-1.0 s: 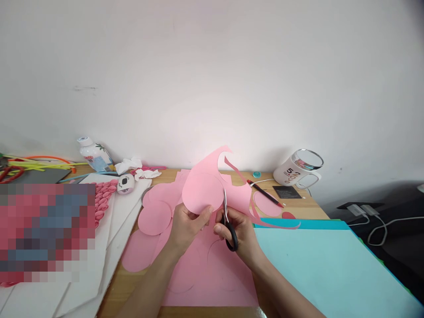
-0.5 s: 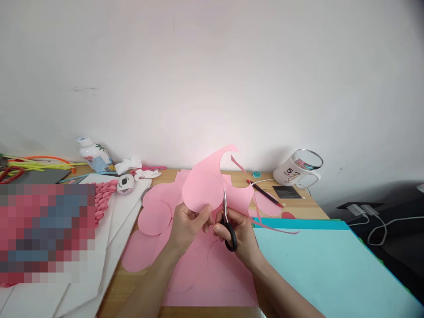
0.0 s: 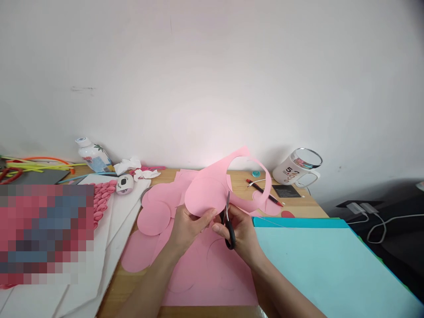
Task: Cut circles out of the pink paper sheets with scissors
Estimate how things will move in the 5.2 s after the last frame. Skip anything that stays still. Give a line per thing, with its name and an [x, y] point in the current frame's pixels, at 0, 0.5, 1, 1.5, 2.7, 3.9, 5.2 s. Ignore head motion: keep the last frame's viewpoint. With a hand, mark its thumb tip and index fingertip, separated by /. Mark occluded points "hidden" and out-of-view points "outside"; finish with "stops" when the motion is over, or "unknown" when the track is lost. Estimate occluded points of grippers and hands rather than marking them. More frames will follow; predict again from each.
pink paper scrap with thin curved strips: [240, 177] [238, 183] [239, 183] [239, 183] [242, 183] [241, 190] [245, 190]

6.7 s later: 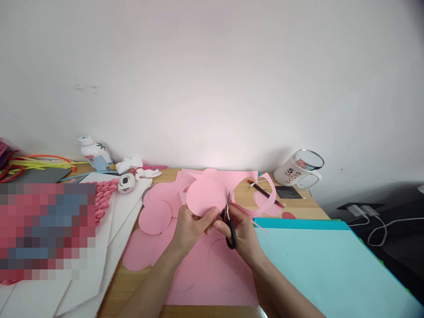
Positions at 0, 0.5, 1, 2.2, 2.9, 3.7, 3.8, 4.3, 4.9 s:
pink paper scrap with thin curved strips: [250, 193] [250, 191] [251, 190] [254, 196] [255, 196] [254, 197] [254, 197] [255, 199] [257, 213]
left hand: [217, 208]/[214, 223] [215, 209]/[212, 224] [215, 208]/[210, 228] [216, 209]/[208, 226] [215, 209]/[206, 228] [214, 208]/[203, 227] [214, 208]/[203, 227] [213, 205]/[206, 227] [216, 210]/[210, 220]

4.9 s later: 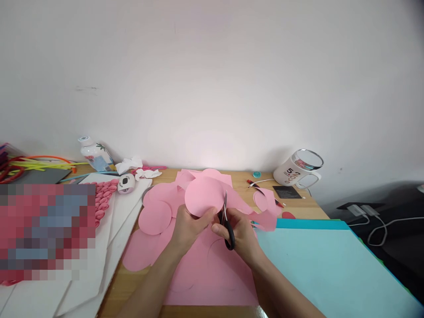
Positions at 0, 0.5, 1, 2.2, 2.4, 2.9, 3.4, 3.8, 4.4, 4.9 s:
pink paper scrap with thin curved strips: [256, 213] [259, 216] [259, 216] [259, 216] [259, 216] [259, 216] [259, 219] stops
left hand: [215, 210]/[209, 220] [215, 210]/[211, 222] [215, 210]/[213, 219] [214, 209]/[204, 225] [214, 209]/[203, 226] [214, 208]/[203, 227] [215, 207]/[208, 228] stops
right hand: [208, 227]/[221, 227] [208, 228]/[220, 227] [209, 225]/[222, 226] [210, 224]/[215, 219] [211, 224]/[214, 221] [211, 224]/[215, 222] [208, 223]/[216, 229] [208, 225]/[222, 230] stops

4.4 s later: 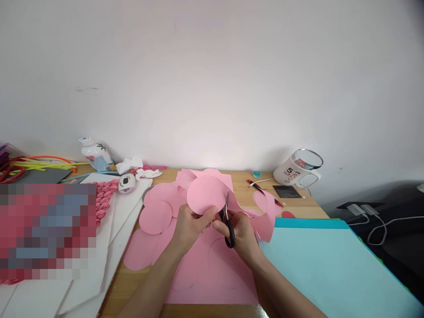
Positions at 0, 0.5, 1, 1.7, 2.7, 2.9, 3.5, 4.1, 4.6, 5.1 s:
right hand: [210, 223]/[221, 227] [209, 223]/[223, 228] [211, 221]/[220, 228] [212, 221]/[224, 231] [212, 222]/[219, 227] [212, 222]/[217, 222] [210, 223]/[213, 221] [211, 223]/[219, 224] [212, 222]/[214, 218] [213, 220]/[215, 218]

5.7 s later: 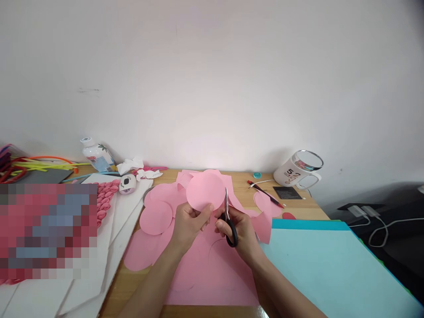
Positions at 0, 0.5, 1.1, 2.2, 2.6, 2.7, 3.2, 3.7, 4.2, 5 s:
black-handled scissors: [229, 221] [230, 219] [229, 219] [229, 219] [229, 218] [229, 218] [229, 219] [229, 219] [246, 211] [246, 203]
pink paper circle: [205, 193] [204, 191] [207, 192] [209, 193] [209, 193] [209, 193] [209, 193] [208, 193] [207, 190] [159, 198]
pink paper scrap with thin curved strips: [260, 224] [261, 227] [261, 227] [261, 227] [261, 227] [261, 227] [261, 227] [261, 227] [266, 212] [255, 220]
pink paper sheet with traced circles and cut edge: hidden [210, 225] [210, 225] [210, 225] [210, 225] [210, 225] [210, 225] [210, 225] [210, 225] [218, 202]
left hand: [214, 207]/[203, 225] [212, 202]/[205, 225] [214, 207]/[205, 222] [213, 208]/[202, 222] [213, 208]/[203, 221] [213, 208]/[203, 221] [212, 207]/[202, 221] [212, 208]/[201, 221] [213, 204]/[204, 223] [205, 205]/[207, 198]
right hand: [214, 220]/[218, 222] [216, 219]/[220, 221] [214, 220]/[219, 220] [213, 221]/[220, 222] [214, 221]/[219, 220] [214, 221]/[219, 220] [214, 220]/[220, 219] [215, 219]/[219, 219] [234, 207]/[238, 202] [237, 195]/[238, 192]

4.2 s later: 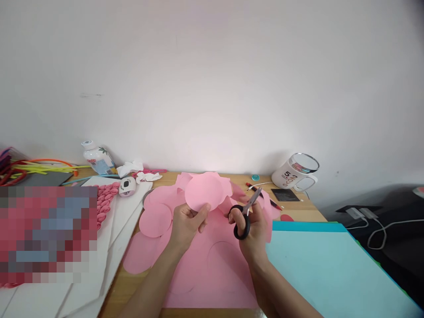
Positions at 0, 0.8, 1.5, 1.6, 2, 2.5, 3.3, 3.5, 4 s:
black-handled scissors: [244, 213] [245, 205] [243, 224] [244, 217] [258, 206] [249, 207] [241, 210] [222, 224] [223, 225]
pink paper circle: [205, 193] [160, 201] [160, 201] [160, 201] [160, 201] [160, 201] [160, 201] hidden hidden
pink paper scrap with thin curved strips: [264, 214] [252, 222] stops
pink paper sheet with traced circles and cut edge: [213, 219] [215, 204] [212, 190] [212, 194] [220, 199] [213, 188] [194, 195] [183, 196] [184, 198]
left hand: [212, 206]/[203, 225] [204, 207]/[206, 200] [193, 195]/[183, 182] [188, 193]/[179, 182] [188, 192]/[183, 193] [214, 207]/[212, 206] [207, 203]/[210, 213] [193, 193]/[194, 198] [207, 207]/[202, 202]
right hand: [232, 209]/[237, 204] [235, 198]/[236, 195] [229, 216]/[238, 208] [229, 208]/[241, 200] [246, 196]/[248, 197] [236, 201]/[239, 198] [225, 209]/[226, 204] [209, 234]/[206, 220] [215, 237]/[208, 227]

